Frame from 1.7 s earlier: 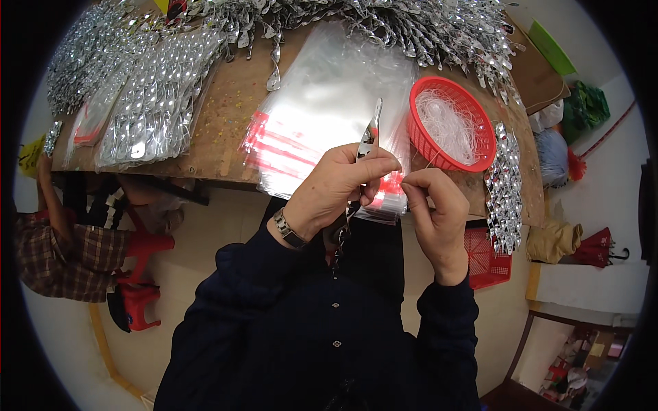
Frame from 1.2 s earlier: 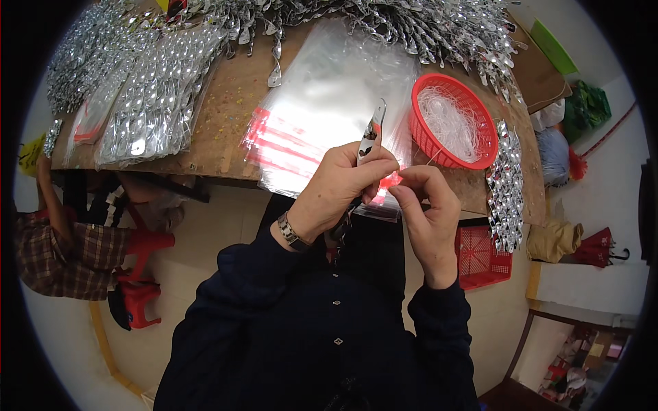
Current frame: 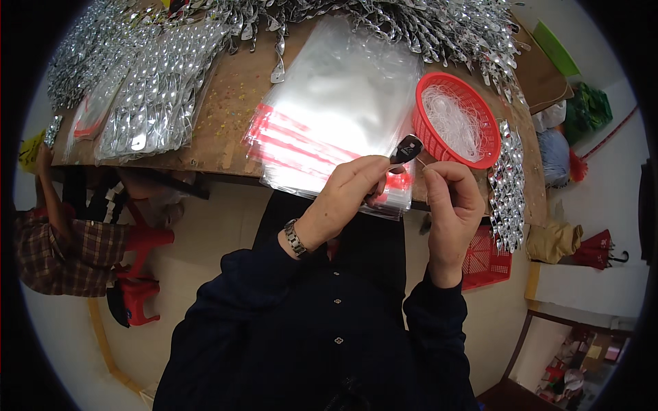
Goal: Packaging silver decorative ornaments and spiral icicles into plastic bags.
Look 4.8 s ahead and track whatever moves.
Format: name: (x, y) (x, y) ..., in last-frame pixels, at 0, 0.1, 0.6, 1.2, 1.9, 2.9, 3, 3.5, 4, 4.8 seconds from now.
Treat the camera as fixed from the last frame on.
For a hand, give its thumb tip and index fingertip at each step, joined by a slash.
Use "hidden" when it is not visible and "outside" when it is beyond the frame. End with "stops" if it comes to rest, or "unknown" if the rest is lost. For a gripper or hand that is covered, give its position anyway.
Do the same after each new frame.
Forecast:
silver spiral icicle: (368, 197) (367, 198) (373, 199) (406, 165) (410, 168) (399, 209) (400, 211) (398, 213) (386, 209) (378, 209)
thin clear string: (422, 161) (422, 160) (424, 160) (423, 159) (424, 162) (434, 169) (434, 172) (430, 176) (422, 181) (372, 175)
left hand: (379, 160)/(399, 174) (383, 165)/(399, 175) (390, 174)/(401, 173) (392, 180)/(401, 175) (398, 183)/(402, 182) (400, 195)/(406, 186) (401, 199)/(410, 189) (395, 204)/(403, 198) (380, 191)/(385, 188) (309, 133)/(322, 130)
right hand: (430, 175)/(429, 172) (431, 173)/(430, 171) (430, 172)/(429, 170) (430, 172)/(429, 170) (426, 170)/(428, 171) (420, 193)/(419, 194) (418, 196)/(418, 197) (411, 202)/(410, 202) (402, 202)/(401, 200) (426, 213)/(422, 197)

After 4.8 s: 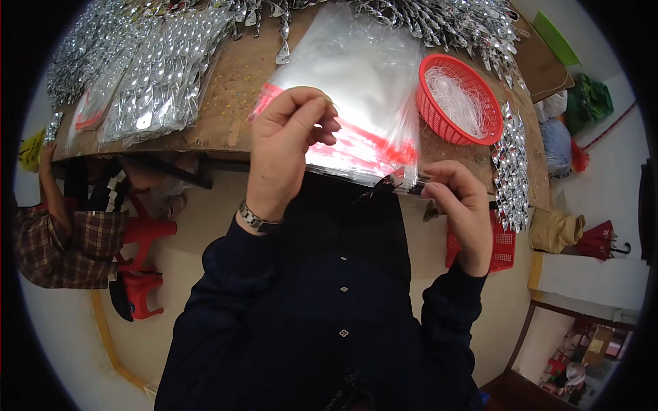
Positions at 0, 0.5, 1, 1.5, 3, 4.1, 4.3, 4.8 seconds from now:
silver spiral icicle: (385, 184) (382, 186) (354, 186) hidden hidden hidden hidden hidden
thin clear string: (378, 147) (374, 161) (406, 174) (397, 164) (398, 166) (384, 163) stops
left hand: (317, 104)/(329, 102) (322, 99)/(334, 99) (364, 114)/(374, 116) (381, 134)/(394, 122) (388, 158)/(390, 158) (382, 147)/(386, 147) unknown
right hand: (433, 187)/(428, 171) (440, 204)/(437, 195) (434, 178)/(438, 177) (411, 161)/(412, 151) (414, 159)/(411, 164) (391, 170)/(391, 170) (389, 170)/(390, 171) (387, 172)/(389, 172)

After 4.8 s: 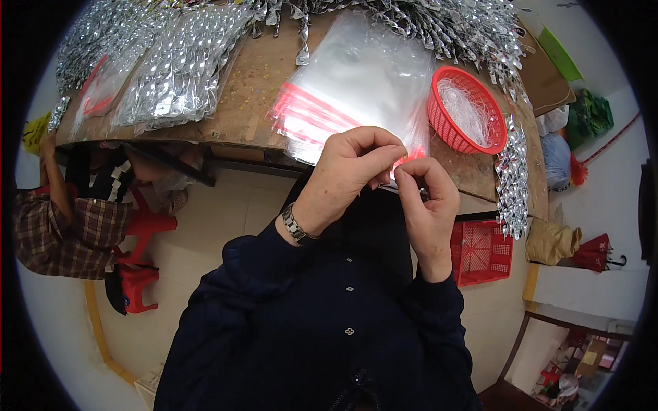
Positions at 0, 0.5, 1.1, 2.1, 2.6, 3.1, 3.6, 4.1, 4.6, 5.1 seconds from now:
thin clear string: (397, 165) (394, 168) (392, 168) (391, 170) (413, 159) (415, 159) (427, 154) (435, 145) (422, 152) (415, 162)
right hand: (401, 174)/(403, 174) (399, 176)/(401, 176) (396, 178)/(397, 176) (399, 181)/(400, 175) (426, 161)/(427, 139) (425, 162)/(427, 156) (440, 155)/(440, 157) (462, 153)/(459, 158) (429, 164)/(431, 162) (417, 182)/(418, 176)

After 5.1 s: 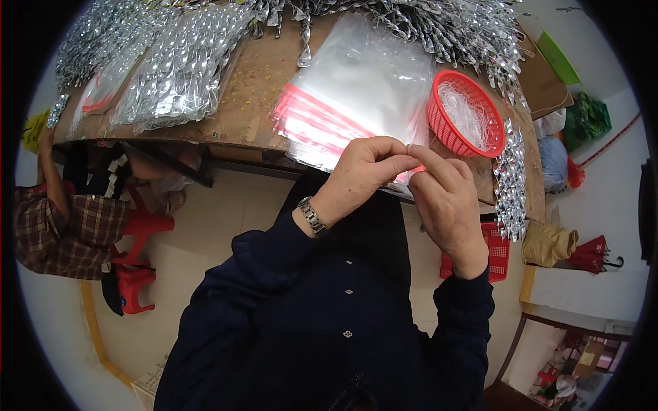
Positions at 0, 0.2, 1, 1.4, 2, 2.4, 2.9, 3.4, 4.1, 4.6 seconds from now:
thin clear string: (416, 164) (416, 165) (422, 165) (421, 161) (414, 159) (412, 160) (411, 163) (413, 165) (418, 168) (429, 176)
left hand: (412, 160)/(415, 162) (410, 159)/(414, 163) (412, 167)/(417, 174) (410, 167)/(413, 175) (408, 163)/(411, 168) (404, 164)/(409, 168) (404, 166)/(408, 169) (403, 171)/(405, 166) (409, 166)/(413, 175) (405, 173)/(406, 179)
right hand: (418, 185)/(420, 179) (416, 186)/(417, 179) (431, 161)/(433, 160) (431, 159)/(433, 156) (420, 166)/(422, 162) (420, 167)/(422, 163) (419, 167)/(422, 164) (420, 172)/(422, 167) (428, 170)/(425, 166) (470, 168)/(468, 167)

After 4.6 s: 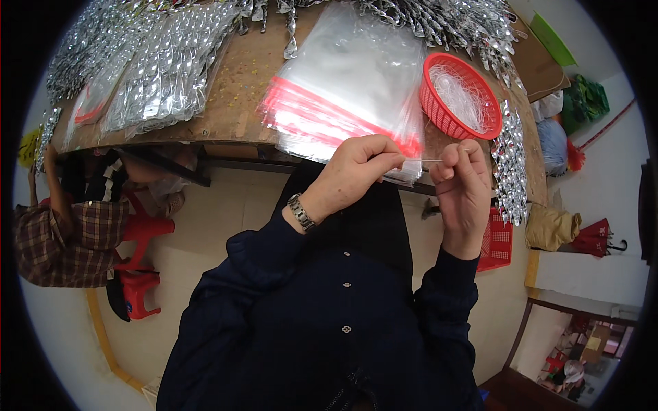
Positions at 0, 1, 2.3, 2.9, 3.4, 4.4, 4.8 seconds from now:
silver spiral icicle: hidden (403, 206) (377, 219) (370, 226) (394, 206) (532, 179) (520, 159)
thin clear string: (425, 160) (436, 180) (464, 184) (459, 192) (454, 176) hidden hidden
left hand: (400, 158)/(401, 165) (416, 170)/(415, 179) (427, 180)/(425, 188) (440, 193)/(437, 201) (448, 165)/(452, 173) (422, 133)/(432, 129) (398, 138)/(407, 141)
right hand: (467, 151)/(465, 150) (457, 187)/(459, 186) (497, 190)/(495, 191) (480, 191)/(479, 192) (457, 191)/(455, 187) (538, 181)/(535, 181) (531, 142)/(531, 143)

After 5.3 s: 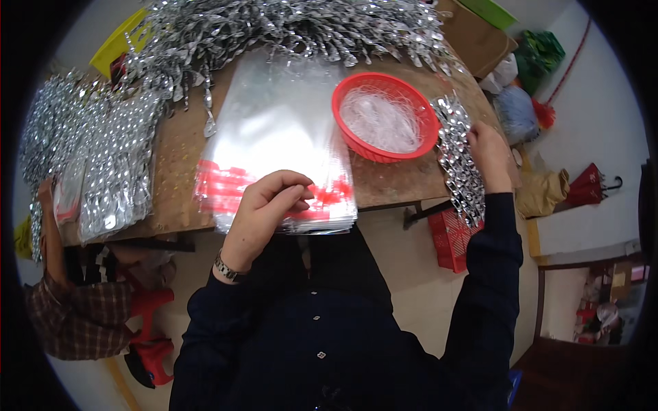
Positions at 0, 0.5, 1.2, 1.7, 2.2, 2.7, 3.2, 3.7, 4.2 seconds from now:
silver spiral icicle: (208, 95) (208, 95) (204, 92) (202, 85) (202, 87) (201, 89) (192, 92) (168, 90) (198, 176)
thin clear string: hidden hidden hidden hidden hidden hidden hidden (383, 99) (397, 89)
left hand: (296, 186)/(308, 182) (231, 121)/(231, 111) (202, 123)/(205, 116) (206, 120)/(210, 115) (203, 126)/(208, 122) (202, 132)/(206, 127) (179, 121)/(184, 110) (148, 88)/(148, 81) (135, 117)/(155, 102)
right hand: (471, 131)/(475, 132) (446, 147)/(446, 141) (338, 208)/(335, 201) (358, 188)/(354, 180) (403, 115)/(401, 109) (393, 107)/(388, 100) (394, 104)/(392, 98) (388, 102)/(388, 97) (404, 75)/(401, 78)

